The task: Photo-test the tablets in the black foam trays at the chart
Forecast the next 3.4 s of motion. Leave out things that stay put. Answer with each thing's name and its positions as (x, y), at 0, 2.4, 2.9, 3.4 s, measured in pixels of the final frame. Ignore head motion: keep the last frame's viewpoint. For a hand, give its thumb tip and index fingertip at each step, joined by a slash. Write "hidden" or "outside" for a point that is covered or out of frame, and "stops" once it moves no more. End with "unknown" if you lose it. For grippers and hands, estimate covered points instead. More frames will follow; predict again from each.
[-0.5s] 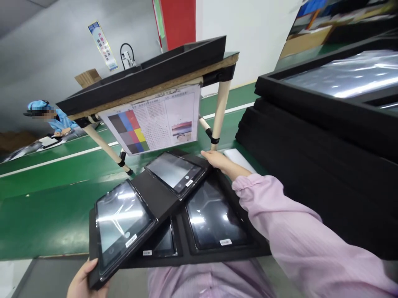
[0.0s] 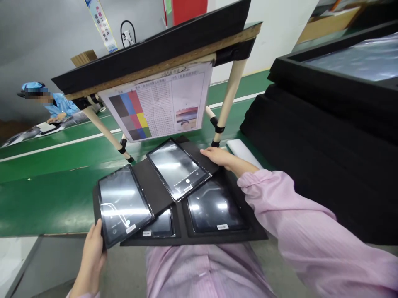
black foam tray with two tablets: (154, 187) (171, 191) stops
white foam strip: (244, 154) (217, 182) hidden hidden
left hand: (105, 221)/(106, 219) (126, 226)/(132, 216) (97, 223)/(101, 211) (185, 220)/(198, 211)
right hand: (199, 150)/(202, 156) (226, 182)/(218, 176) unknown

